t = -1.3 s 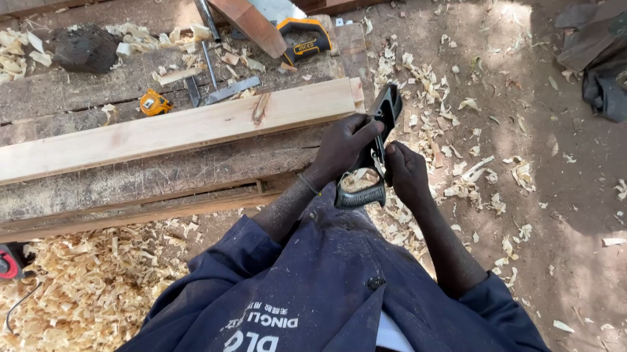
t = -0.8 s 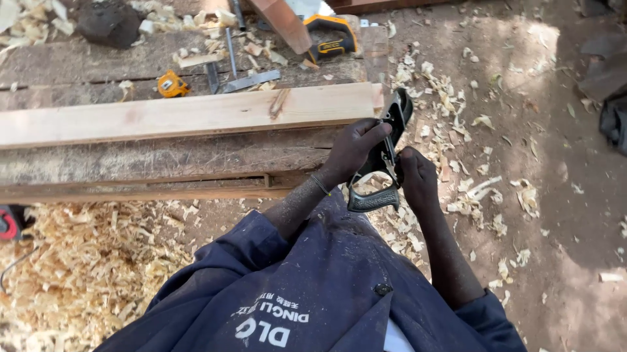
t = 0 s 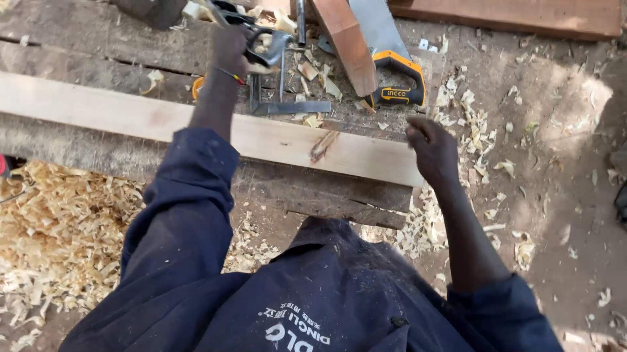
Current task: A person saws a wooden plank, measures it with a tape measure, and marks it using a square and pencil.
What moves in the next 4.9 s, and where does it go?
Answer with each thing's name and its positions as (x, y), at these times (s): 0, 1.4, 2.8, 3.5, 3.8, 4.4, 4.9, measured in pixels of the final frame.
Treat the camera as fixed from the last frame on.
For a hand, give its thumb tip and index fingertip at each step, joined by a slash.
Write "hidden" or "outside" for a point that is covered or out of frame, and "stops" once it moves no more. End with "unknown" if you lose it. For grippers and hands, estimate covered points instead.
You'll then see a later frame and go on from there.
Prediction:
black metal hand plane: (250, 34) (222, 36) (222, 36) (222, 36) (222, 36) hidden hidden
hand saw with orange and black handle: (386, 47) (516, 190) (501, 291) (442, 254) (437, 264) (432, 265) (435, 260)
long pale wooden plank: (201, 127) (243, 148) (234, 171) (241, 164) (246, 168) (254, 167) (255, 169)
left hand: (253, 33)/(244, 26) (386, 203)/(401, 172) (414, 173)/(405, 150) (431, 146)/(415, 157) (429, 145)/(416, 154) (426, 139)/(409, 149) (427, 141)/(407, 151)
right hand: (412, 130)/(407, 121) (492, 243)/(505, 242) outside (433, 310)/(426, 325) (428, 320)/(422, 340) (423, 320)/(417, 333) (426, 316)/(424, 338)

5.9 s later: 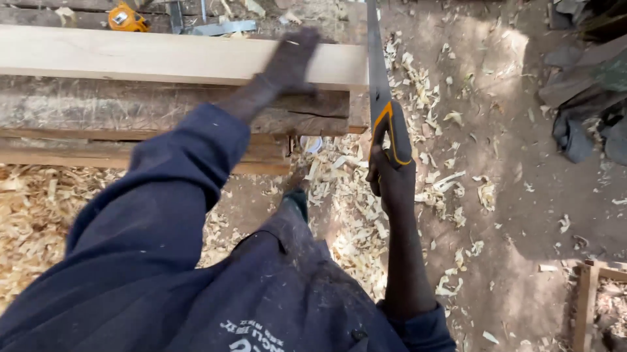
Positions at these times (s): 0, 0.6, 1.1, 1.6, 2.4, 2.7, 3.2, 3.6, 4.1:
hand saw with orange and black handle: (380, 96) (382, 49) (380, 81) (385, 143) (378, 84) (385, 166) (384, 186) (379, 175) (381, 138)
long pale wooden plank: (183, 58) (182, 58) (176, 60) (182, 57) (185, 60) (195, 48) (193, 54) (195, 57) hidden
left hand: (321, 94)/(321, 33) (317, 90)/(308, 36) (315, 91)/(306, 39) (317, 90)/(308, 36) (316, 83)/(311, 26) stops
right hand: (375, 148)/(374, 175) (377, 96)/(377, 117) (391, 136)/(402, 90) (384, 203)/(381, 212) (375, 135)/(377, 154) (378, 212)/(377, 226) (379, 229)/(380, 250) (378, 220)/(379, 225) (376, 193)/(376, 209)

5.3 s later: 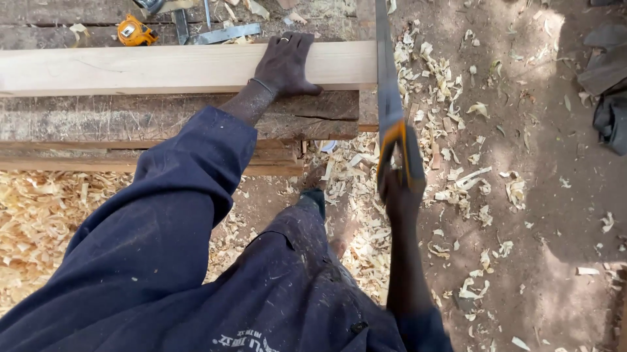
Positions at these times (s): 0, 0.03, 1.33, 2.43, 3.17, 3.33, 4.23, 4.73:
hand saw with orange and black handle: (391, 115) (389, 100) (394, 58) (395, 86) (390, 168) (393, 183) outside outside
reddish-brown wooden club mallet: hidden hidden hidden hidden hidden (289, 1) (289, 1) (301, 8)
left hand: (324, 92)/(313, 43) (323, 91)/(314, 42) (323, 92)/(315, 40) (326, 94)/(320, 43) (324, 96)/(319, 45) (327, 97)/(320, 47) outside outside
right hand: (390, 174)/(387, 186) (389, 161)/(387, 176) (399, 124)/(404, 105) (394, 142)/(394, 158) (395, 226)/(389, 219) (390, 234)/(390, 251) outside outside

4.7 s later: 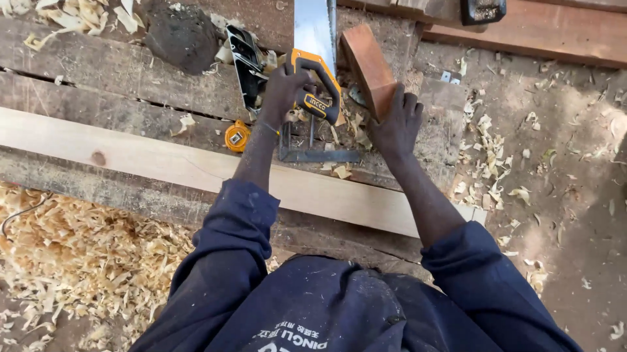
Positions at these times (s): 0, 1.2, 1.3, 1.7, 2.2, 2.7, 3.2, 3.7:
reddish-brown wooden club mallet: (371, 70) (542, 237) (535, 243) (531, 252) (517, 252) (457, 280) (515, 350) (517, 302)
slotted steel plane blade: hidden (386, 117) (384, 118) (384, 114) (463, 151) (522, 215) (513, 216) (510, 222)
left hand: (313, 78)/(308, 73) (361, 107)/(369, 111) (360, 108)/(370, 108) (361, 110)/(375, 99) (452, 130)/(456, 124) (537, 228)/(537, 216) (529, 236)/(526, 216) (520, 242)/(520, 230)
right hand: (366, 113)/(399, 84) (530, 317)/(561, 301) (535, 329)/(563, 313) (549, 351)/(575, 329) (554, 348)/(577, 327) (519, 337)/(517, 320) outside/(594, 336) (572, 317)/(548, 303)

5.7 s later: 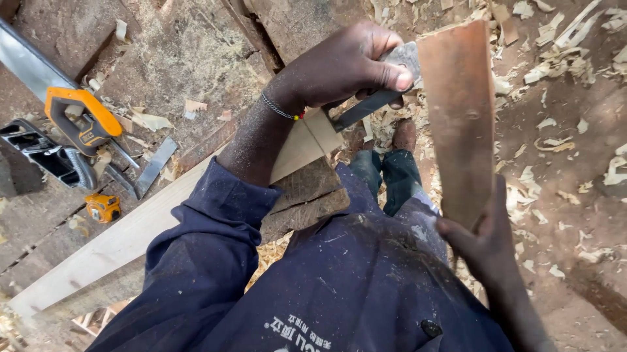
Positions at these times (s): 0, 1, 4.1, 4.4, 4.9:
reddish-brown wooden club mallet: (460, 127) (535, 112) (457, 132) (428, 139) (470, 130)
slotted steel plane blade: (380, 90) (316, 108) (343, 103) (332, 111) (230, 116)
left hand: (416, 79)/(406, 81) (356, 82)/(343, 100) (365, 99)/(363, 97) (363, 105)/(369, 104) (250, 116)/(273, 117)
right hand: (445, 210)/(476, 175) (476, 191)/(501, 155) (434, 223)/(469, 186) (409, 221)/(452, 208) (414, 236)/(459, 193)

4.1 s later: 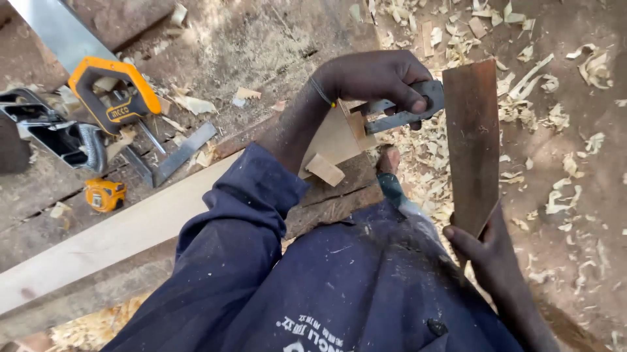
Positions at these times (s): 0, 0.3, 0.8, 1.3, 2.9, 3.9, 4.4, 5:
reddish-brown wooden club mallet: (474, 147) (462, 146) (505, 137) (517, 143) (498, 130) (565, 242) (494, 140) (541, 140)
slotted steel plane blade: (402, 108) (394, 113) (332, 99) (416, 89) (396, 107) (412, 114) (404, 117) (395, 128)
left hand: (423, 106)/(420, 105) (426, 108)/(426, 110) (357, 100)/(364, 106) (447, 77)/(446, 81) (415, 114)/(410, 118) (439, 120)/(436, 122) (433, 127)/(425, 128) (417, 135)/(415, 136)
right hand: (456, 223)/(480, 193) (444, 215)/(479, 204) (460, 221)/(488, 191) (476, 213)/(496, 189) (466, 237)/(469, 221) (566, 245)/(558, 222) (470, 268)/(480, 237) (467, 227)/(484, 218)

